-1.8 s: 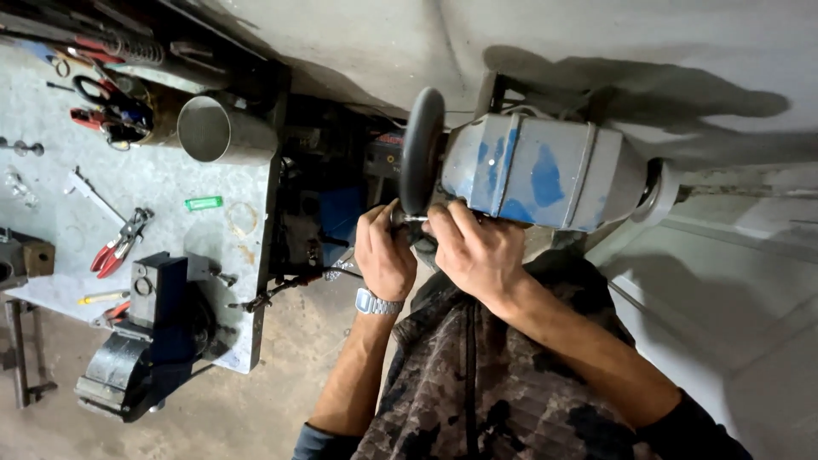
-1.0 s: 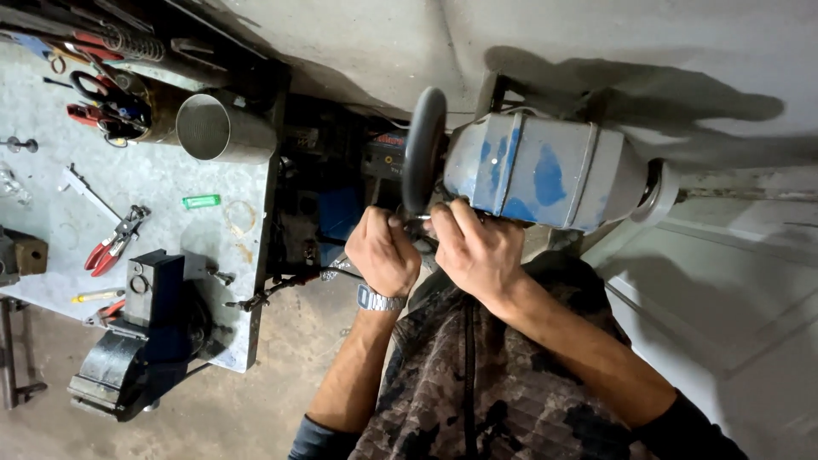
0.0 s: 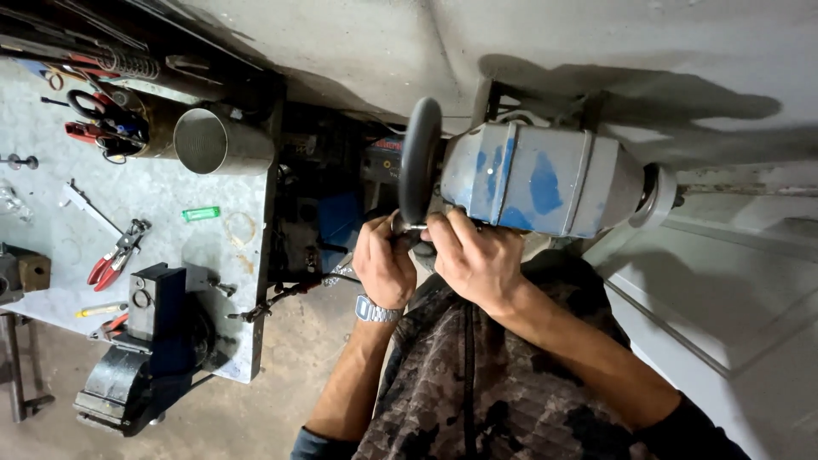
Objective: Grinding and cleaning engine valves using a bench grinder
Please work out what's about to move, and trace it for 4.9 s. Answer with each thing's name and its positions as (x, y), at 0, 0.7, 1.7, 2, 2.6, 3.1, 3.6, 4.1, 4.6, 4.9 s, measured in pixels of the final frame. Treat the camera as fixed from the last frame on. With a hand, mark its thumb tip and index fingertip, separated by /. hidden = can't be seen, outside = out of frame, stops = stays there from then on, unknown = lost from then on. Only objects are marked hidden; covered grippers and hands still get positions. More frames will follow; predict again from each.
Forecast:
left hand: (401, 228)/(396, 219) (388, 232)/(396, 237) (412, 233)/(396, 217) (413, 233)/(399, 223) (403, 236)/(400, 234) (397, 239)/(397, 232) (414, 234)/(394, 219) (412, 233)/(399, 218) (406, 232)/(401, 223) (398, 236)/(402, 235)

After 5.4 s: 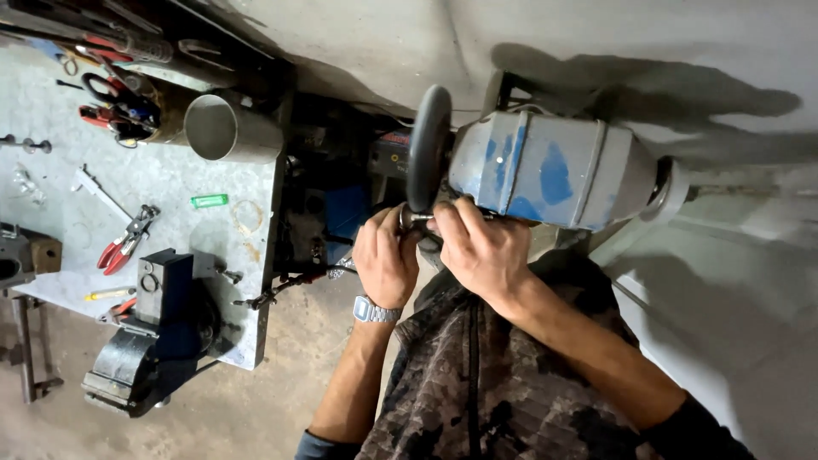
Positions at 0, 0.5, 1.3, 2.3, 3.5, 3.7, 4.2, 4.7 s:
left hand: (415, 228)/(399, 209) (413, 223)/(408, 221) (398, 229)/(398, 211) (416, 229)/(407, 219) (422, 226)/(409, 222) (419, 226)/(411, 226) (421, 229)/(404, 222) (413, 223)/(406, 219)
right hand: (458, 213)/(440, 211) (460, 213)/(442, 215) (450, 217)/(441, 217) (454, 226)/(441, 213) (418, 236)/(433, 218) (417, 236)/(433, 218) (428, 227)/(440, 218) (443, 213)/(449, 215)

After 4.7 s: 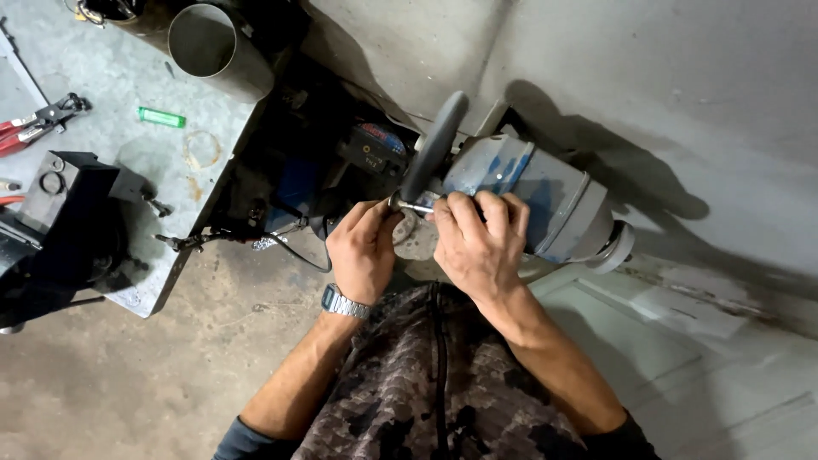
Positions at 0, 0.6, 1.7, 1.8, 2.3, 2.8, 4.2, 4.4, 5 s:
metal engine valve: (414, 207) (417, 208) (416, 206) (413, 206) (414, 206) (415, 208) (413, 224) (408, 224) (414, 210)
left hand: (398, 209)/(394, 203) (391, 199)/(394, 205) (408, 215)/(391, 207) (406, 215)/(390, 208) (396, 211)/(390, 216) (403, 216)/(389, 214) (396, 225)/(386, 218) (393, 222)/(389, 224) (396, 209)/(397, 199)
right hand: (442, 205)/(443, 210) (452, 202)/(445, 205) (454, 197)/(444, 204) (454, 198)/(444, 205) (457, 202)/(445, 204) (440, 199)/(445, 209) (447, 224)/(442, 224) (441, 242)/(431, 225) (433, 219)/(436, 218)

